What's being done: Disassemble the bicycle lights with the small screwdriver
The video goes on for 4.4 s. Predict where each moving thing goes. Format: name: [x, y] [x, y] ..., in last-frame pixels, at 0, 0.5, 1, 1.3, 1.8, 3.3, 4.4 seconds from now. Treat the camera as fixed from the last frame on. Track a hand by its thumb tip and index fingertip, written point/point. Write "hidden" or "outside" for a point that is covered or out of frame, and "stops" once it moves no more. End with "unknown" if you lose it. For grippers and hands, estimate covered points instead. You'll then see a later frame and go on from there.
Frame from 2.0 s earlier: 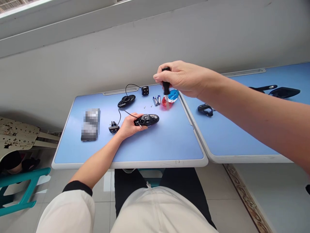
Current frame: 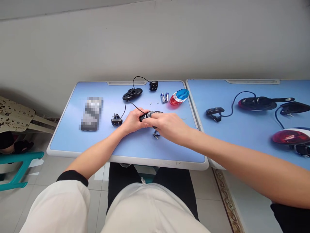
small black-handled screwdriver: hidden hidden hidden [171, 128] [171, 131] [184, 143] [190, 131]
black ring mounting clamp: [157, 135] [157, 135] [157, 135] [157, 135] [157, 134] [169, 135] [180, 127]
left hand: [151, 125]/[153, 115] [152, 124]/[153, 117] [153, 124]/[154, 117] [153, 126]/[154, 115] [152, 127]/[149, 108] [171, 139]/[171, 137] [182, 135]/[177, 127]
right hand: [158, 125]/[151, 128] [158, 123]/[151, 127] [159, 119]/[151, 124] [162, 125]/[160, 130] [164, 132]/[164, 134] [181, 136]/[169, 139] [182, 129]/[183, 134]

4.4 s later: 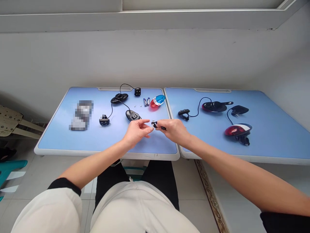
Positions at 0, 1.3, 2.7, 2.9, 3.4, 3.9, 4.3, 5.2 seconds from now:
small black-handled screwdriver: [163, 128] hidden [151, 129] [154, 130] [170, 122] [162, 107] [160, 114] [153, 130]
black oval light base with wired switch: [133, 116] [136, 118] [138, 112] [139, 111] [132, 110] [134, 113] stops
black ring mounting clamp: [155, 124] [156, 106] stops
red, white and blue light cover: hidden hidden [142, 119] [143, 119] [155, 111] [143, 99] [144, 99] [148, 98]
left hand: [154, 130]/[152, 124] [135, 126]/[135, 111] [139, 115]/[139, 111] [140, 115]/[141, 111] [135, 114]/[134, 108] [136, 118]/[135, 111] stops
right hand: [158, 127]/[159, 131] [159, 108]/[156, 109] [139, 122]/[139, 117] [140, 122]/[140, 118] [156, 114]/[155, 107] [154, 108]/[154, 105] [143, 108]/[143, 107] [143, 112]/[146, 116]

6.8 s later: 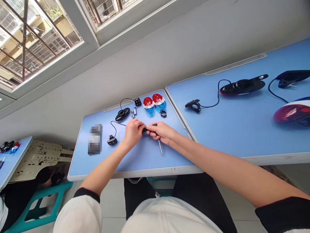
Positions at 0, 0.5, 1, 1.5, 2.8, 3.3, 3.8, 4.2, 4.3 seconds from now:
small black-handled screwdriver: [159, 140] [158, 138] [159, 141] [162, 139] [162, 139] [162, 139] [164, 139] [160, 130] [160, 130]
black oval light base with wired switch: [144, 129] [138, 129] [138, 129] [141, 130] [142, 131] stops
left hand: [142, 124]/[145, 127] [137, 114]/[140, 113] [125, 135]/[126, 130] [132, 131]/[133, 132] [134, 133]/[133, 134] stops
right hand: [145, 127]/[149, 130] [146, 127]/[149, 129] [147, 128]/[149, 128] [145, 128]/[154, 130] [146, 131]/[156, 131] stops

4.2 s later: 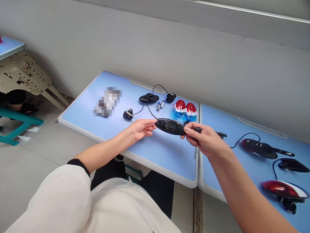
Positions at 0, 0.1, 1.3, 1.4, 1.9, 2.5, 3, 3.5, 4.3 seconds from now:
small black-handled screwdriver: [197, 137] [197, 137] [174, 123] [170, 122] [162, 127] [188, 128] [170, 110] [181, 119] [204, 137]
black oval light base with wired switch: [170, 127] [171, 127] [166, 132] [166, 133] [166, 137] [165, 138] [165, 136] [164, 136] [166, 123]
left hand: [156, 122]/[156, 123] [157, 122]/[156, 124] [157, 126]/[154, 126] [157, 126]/[154, 126] [160, 127]/[151, 127] [159, 128]/[150, 128] [160, 127]/[155, 128] [156, 138]/[160, 121] [166, 124]/[164, 120]
right hand: [183, 128]/[186, 133] [183, 128]/[187, 133] [166, 123]/[164, 125] [162, 124]/[161, 127] [162, 128]/[160, 130] [163, 128]/[160, 130] [168, 116]/[165, 117] [166, 109]/[163, 108] [205, 120]/[204, 124]

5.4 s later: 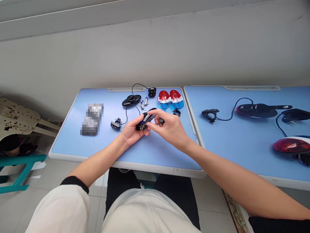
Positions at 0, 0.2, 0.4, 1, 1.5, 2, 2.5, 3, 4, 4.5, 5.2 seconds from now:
small black-handled screwdriver: [162, 121] [157, 124] [155, 123] [152, 127] [152, 130] [152, 130] [153, 128] [152, 110] [157, 122] [158, 136] [156, 131]
black oval light base with wired switch: [145, 120] [146, 122] [145, 122] [147, 123] [147, 121] [146, 120] [143, 121] [133, 115] [140, 117] [144, 117] [149, 119]
blue and silver battery: [150, 118] [148, 120] [146, 121] [149, 119] [151, 117] [149, 117] [146, 124] [148, 116] [150, 103] stops
left hand: [144, 115]/[150, 118] [145, 116]/[150, 120] [145, 116]/[150, 119] [149, 119]/[149, 122] [148, 119]/[146, 123] [147, 116]/[145, 123] [144, 115]/[146, 122] [131, 111]/[135, 114] [135, 113]/[144, 119] [138, 111]/[148, 121] [144, 117]/[145, 121]
right hand: [150, 123]/[149, 114] [147, 124]/[144, 120] [148, 125]/[146, 122] [151, 127]/[147, 125] [150, 127]/[142, 123] [148, 128]/[141, 126] [150, 126]/[144, 125] [153, 111]/[149, 112] [146, 124]/[148, 114] [149, 116]/[153, 115] [156, 120]/[155, 114]

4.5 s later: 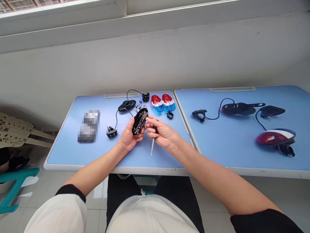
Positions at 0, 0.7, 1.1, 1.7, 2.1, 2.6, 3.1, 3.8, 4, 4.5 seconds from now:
small black-handled screwdriver: [154, 138] [152, 134] [162, 118] [170, 115] [161, 124] [192, 154] [213, 169] [278, 162] outside outside
black oval light base with wired switch: [140, 121] [146, 123] [143, 121] [136, 121] [128, 138] [116, 121] [115, 100] [133, 101] stops
blue and silver battery: hidden [148, 122] [150, 120] [148, 108] stops
black bicycle light with mount and wired switch: [238, 109] [238, 109] [238, 109] [238, 109] [238, 109] [238, 109] [238, 109] [238, 109] [238, 109] [247, 103]
left hand: [134, 115]/[144, 124] [140, 120]/[142, 125] [140, 119]/[141, 124] [133, 115]/[139, 122] [131, 141]/[125, 133] [119, 123]/[115, 121] [117, 102]/[111, 98] [196, 111]/[197, 108] [231, 114]/[237, 101] [245, 114]/[237, 106]
right hand: [145, 119]/[148, 118] [151, 123]/[150, 118] [151, 120]/[154, 117] [154, 114]/[148, 115] [160, 121]/[154, 122] [183, 147]/[176, 151] [205, 161]/[196, 164] [258, 156]/[246, 154] [288, 169]/[272, 167] outside/[295, 190]

